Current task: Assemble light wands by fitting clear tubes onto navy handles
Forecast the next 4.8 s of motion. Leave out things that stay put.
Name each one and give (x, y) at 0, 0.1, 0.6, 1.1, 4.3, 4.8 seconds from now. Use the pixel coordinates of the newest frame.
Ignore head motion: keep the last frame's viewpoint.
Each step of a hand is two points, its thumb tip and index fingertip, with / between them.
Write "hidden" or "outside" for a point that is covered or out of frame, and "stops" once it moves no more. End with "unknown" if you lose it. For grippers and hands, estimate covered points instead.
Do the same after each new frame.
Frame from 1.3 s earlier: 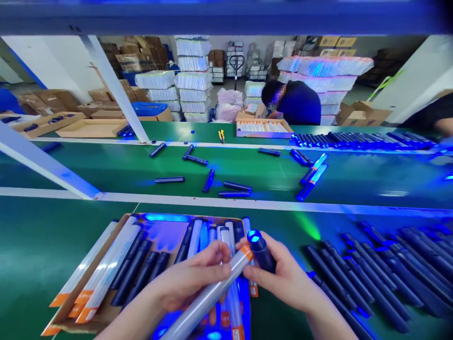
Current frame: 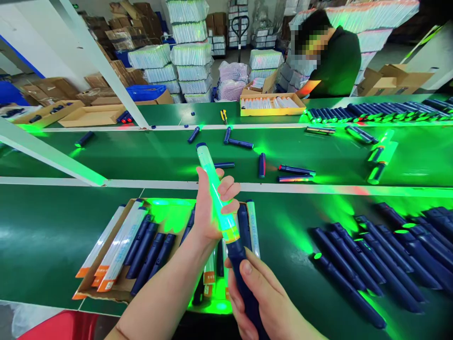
navy handle: (246, 286) (241, 290) (225, 299) (208, 176) hidden (197, 176)
clear tube with orange label: (217, 194) (216, 194) (210, 205) (196, 134) hidden (212, 148)
left hand: (200, 167)/(219, 176) (204, 168)/(219, 176) (218, 187)/(213, 192) (185, 163)/(189, 168) unknown
right hand: (240, 261)/(223, 265) (240, 259)/(219, 273) (223, 258)/(213, 285) (203, 166)/(203, 175) unknown

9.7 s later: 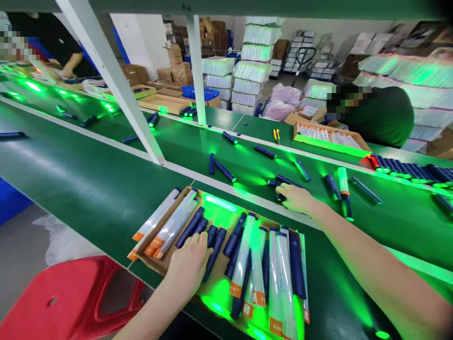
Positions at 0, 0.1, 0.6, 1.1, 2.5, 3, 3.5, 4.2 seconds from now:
navy handle: (277, 185) (283, 188) (324, 215) (277, 314) (301, 194) outside stops
clear tube with orange label: (177, 230) (177, 230) (209, 210) (266, 224) (295, 160) outside stops
navy handle: hidden hidden hidden hidden hidden (320, 198) (330, 273) (279, 320)
clear tube with orange label: hidden hidden hidden (186, 235) (186, 235) (192, 214) (209, 217) (270, 227)
left hand: (208, 247)/(207, 247) (200, 235)/(199, 236) (225, 200)/(220, 199) (261, 194)/(258, 200) (221, 211)/(216, 209) (189, 225)/(186, 225) unknown
right hand: (285, 201)/(279, 196) (291, 197)/(284, 187) (328, 221)/(325, 219) (269, 299)/(256, 273) (290, 185)/(292, 189) (315, 199)/(321, 201) (312, 265)/(289, 238) (268, 303)/(261, 279)

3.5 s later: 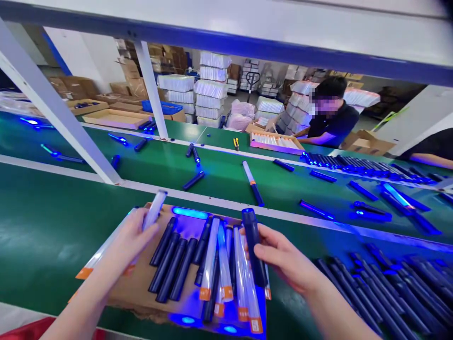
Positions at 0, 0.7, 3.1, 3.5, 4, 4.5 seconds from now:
navy handle: (254, 246) (228, 302) (281, 199) stops
clear tube with orange label: (175, 226) (209, 216) (333, 185) stops
navy handle: hidden hidden (244, 254) (237, 293) (238, 301) (228, 301)
clear tube with orange label: (129, 248) (129, 248) (170, 213) (217, 216) (219, 217) (219, 224)
right hand: (252, 247)/(238, 231) (224, 294)/(228, 279) (248, 260)/(234, 241) (224, 305)/(225, 284) (235, 284)/(227, 288) (227, 291)/(216, 307)

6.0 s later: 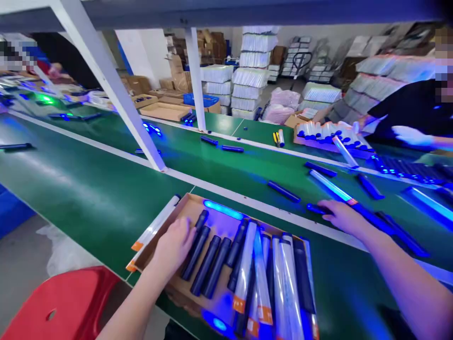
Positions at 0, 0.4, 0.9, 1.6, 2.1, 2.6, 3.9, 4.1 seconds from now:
navy handle: (320, 210) (361, 279) outside outside outside outside (421, 271) (435, 256)
clear tube with orange label: (245, 266) (245, 266) (253, 262) (281, 248) (303, 261) (340, 291) (392, 195) (421, 220)
navy handle: hidden hidden (185, 169) (185, 169) (185, 169) (185, 169) (185, 169) (296, 201)
left hand: (193, 228)/(191, 230) (223, 232)/(219, 228) unknown
right hand: (322, 214)/(316, 208) (345, 278)/(335, 251) (300, 336)/(273, 313) (284, 316)/(262, 290) outside/(276, 307) (280, 315)/(266, 311) (307, 198)/(307, 192) (275, 196)/(272, 189)

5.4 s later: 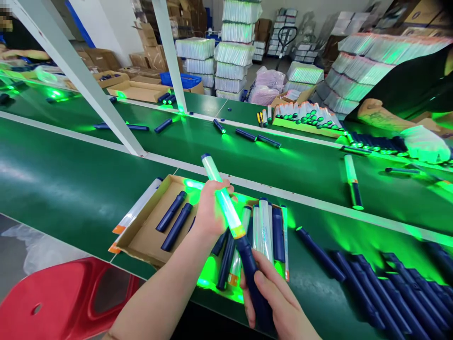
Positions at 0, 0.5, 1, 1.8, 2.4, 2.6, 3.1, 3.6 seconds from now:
navy handle: (253, 279) (248, 282) (269, 266) (403, 195) stops
clear tube with orange label: hidden (233, 200) (245, 184) (386, 166) stops
navy handle: hidden hidden hidden (221, 206) (250, 200) (274, 204) (227, 198) hidden
navy handle: (321, 254) (321, 254) (321, 254) (334, 257) (344, 260) (328, 305) (333, 279) (305, 315)
clear tube with orange label: hidden hidden hidden (244, 243) (244, 243) (244, 243) (244, 243) (281, 198)
right hand: (256, 268)/(245, 252) (240, 265)/(229, 278) (255, 229)/(246, 237) (284, 225)/(285, 232) (318, 253)/(315, 248) (299, 292)/(282, 263) (309, 261)/(295, 251) (288, 292)/(265, 263)

